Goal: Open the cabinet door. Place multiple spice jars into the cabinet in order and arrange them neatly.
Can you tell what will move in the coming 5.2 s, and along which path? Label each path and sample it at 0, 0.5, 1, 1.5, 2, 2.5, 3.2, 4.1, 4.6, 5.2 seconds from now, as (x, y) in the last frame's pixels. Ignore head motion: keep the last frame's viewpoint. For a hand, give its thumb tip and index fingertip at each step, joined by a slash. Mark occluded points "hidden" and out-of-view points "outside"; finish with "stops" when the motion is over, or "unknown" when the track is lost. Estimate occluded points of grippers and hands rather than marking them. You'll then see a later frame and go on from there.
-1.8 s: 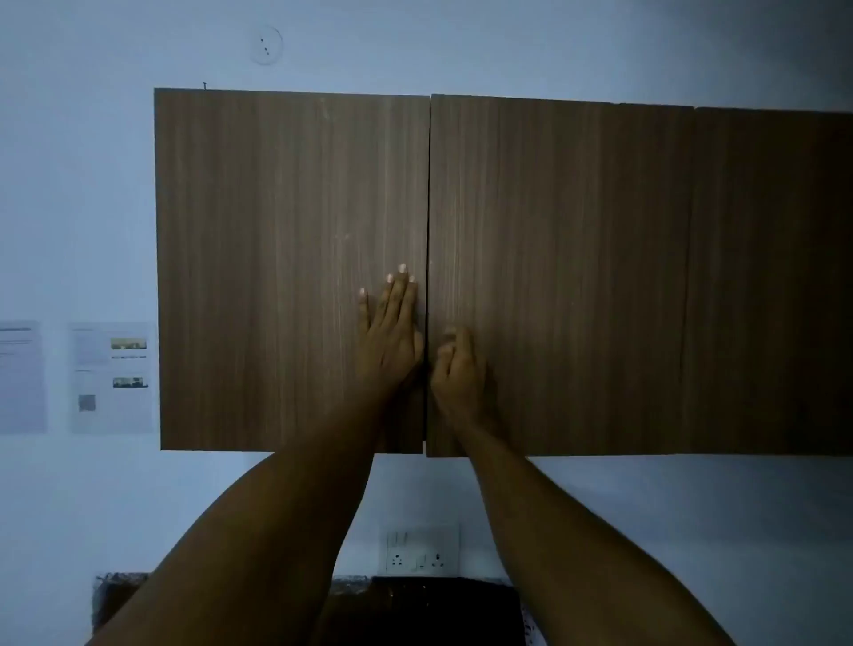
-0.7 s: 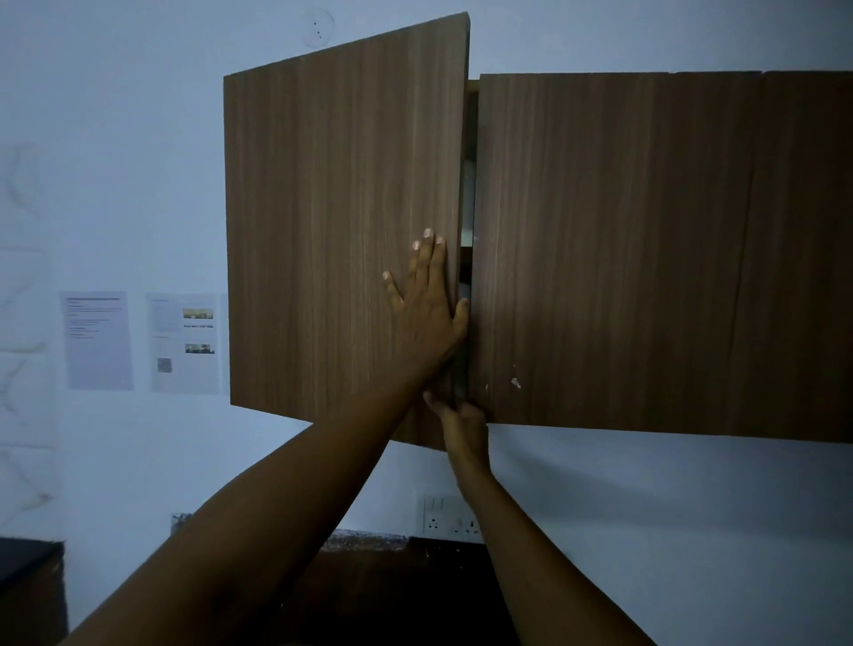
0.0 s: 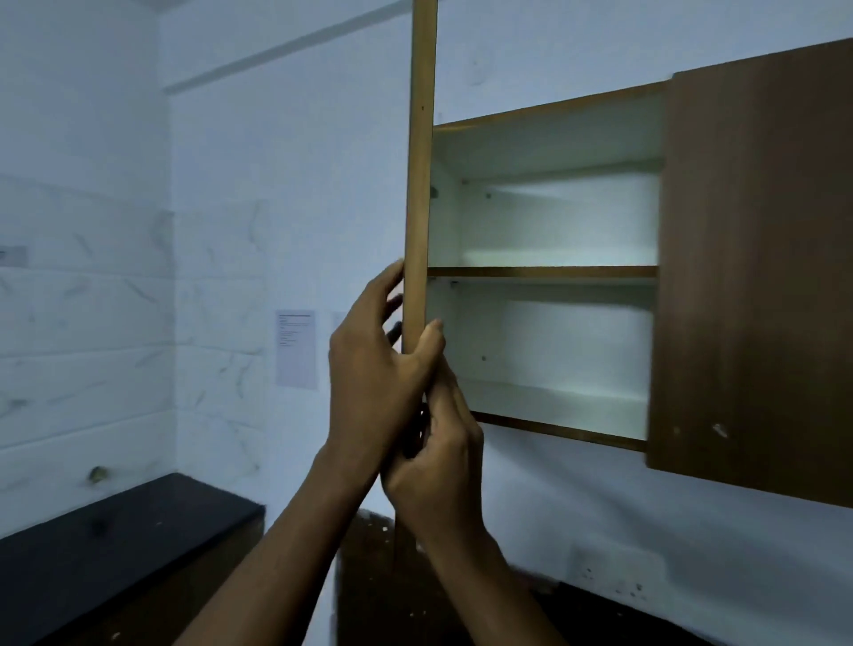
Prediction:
wooden cabinet door, left-hinged: (421, 246) (323, 261) (313, 262) (386, 329) stops
wooden cabinet door, right-hinged: (760, 273) (760, 273) (760, 273) (760, 273) outside outside outside outside stops
left hand: (435, 319)/(411, 257) (222, 309)/(228, 316) (182, 326)/(172, 290) (479, 368)/(478, 327) (676, 359)/(660, 339) (833, 381)/(805, 355) unknown
right hand: (390, 411)/(428, 338) (198, 414)/(240, 335) (154, 414)/(198, 346) (526, 379)/(519, 350) (689, 360)/(723, 326) (810, 336)/outside unknown

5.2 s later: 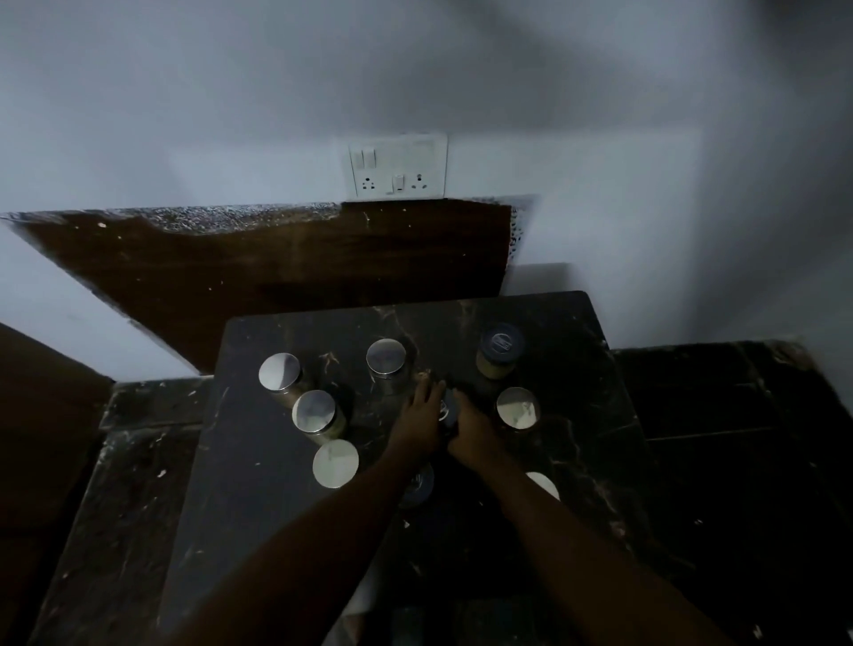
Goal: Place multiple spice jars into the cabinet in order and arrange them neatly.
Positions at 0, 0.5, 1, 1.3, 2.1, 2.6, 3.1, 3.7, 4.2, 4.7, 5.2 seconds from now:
grey-lidded jar of dark spice: (446, 413) (455, 336) outside outside outside outside outside outside outside stops
left hand: (454, 429)/(442, 377) (467, 361)/(449, 293) outside outside outside outside outside outside outside outside (351, 449)/(352, 423)
right hand: (447, 434)/(450, 392) (440, 366)/(478, 312) outside outside outside outside outside outside outside outside (348, 438)/(337, 406)

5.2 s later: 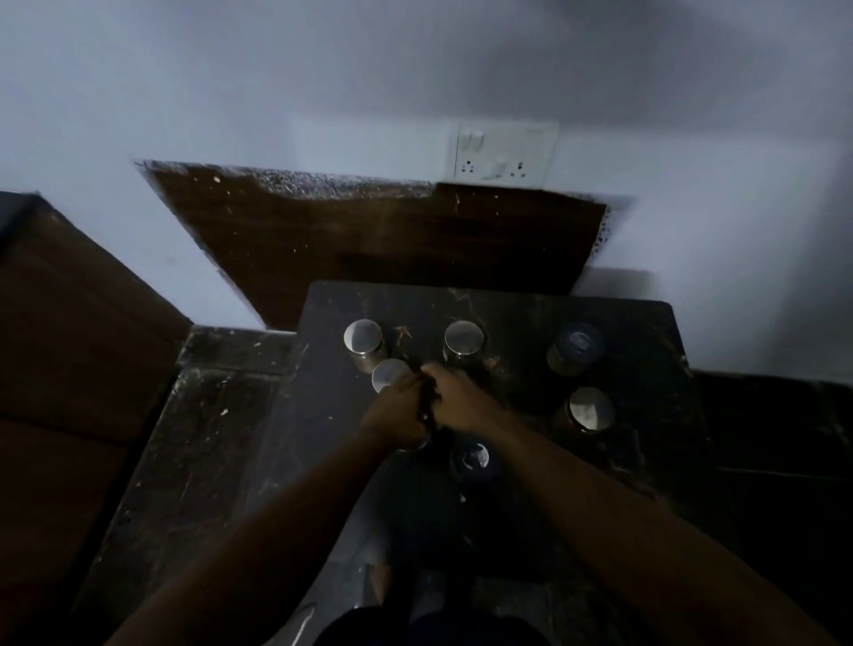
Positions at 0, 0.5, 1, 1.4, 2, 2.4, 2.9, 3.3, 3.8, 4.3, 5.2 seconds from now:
steel-lidded jar of dark spice: (413, 410) (429, 409) (455, 246) hidden outside outside outside outside outside outside outside
left hand: (431, 419)/(432, 395) (442, 422)/(436, 385) (478, 275)/(453, 189) outside outside outside outside outside outside outside outside
right hand: (430, 408)/(421, 377) (435, 429)/(438, 369) (432, 289)/(477, 203) outside outside outside outside outside outside outside outside

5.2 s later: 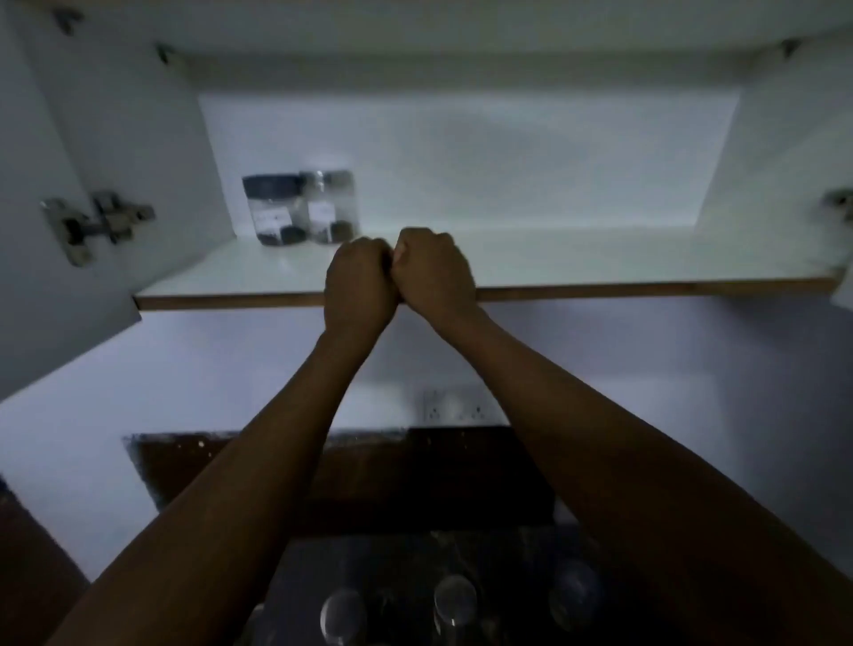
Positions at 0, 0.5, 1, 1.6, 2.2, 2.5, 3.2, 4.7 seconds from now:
grey-lidded jar of tan powder: hidden outside outside outside (533, 374) (455, 224) (378, 205) (375, 207)
left hand: (377, 274)/(386, 284) (508, 631)/(504, 584) outside outside (490, 297)/(510, 325) (413, 161)/(429, 203) (342, 219)/(356, 220) (336, 224)/(347, 232)
right hand: (405, 254)/(405, 266) (516, 608)/(509, 597) outside outside/(523, 642) (489, 377)/(541, 302) (415, 230)/(476, 174) (374, 213)/(396, 220) (417, 222)/(411, 218)

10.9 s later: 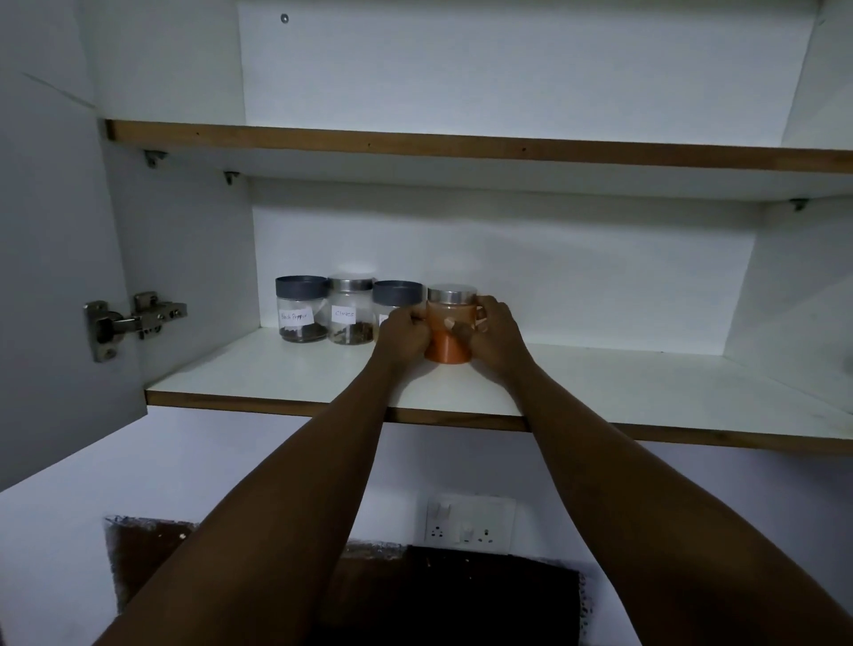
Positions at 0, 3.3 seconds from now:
left hand: (425, 327)/(431, 325) (426, 340)/(426, 351)
right hand: (451, 320)/(470, 295) (486, 344)/(500, 336)

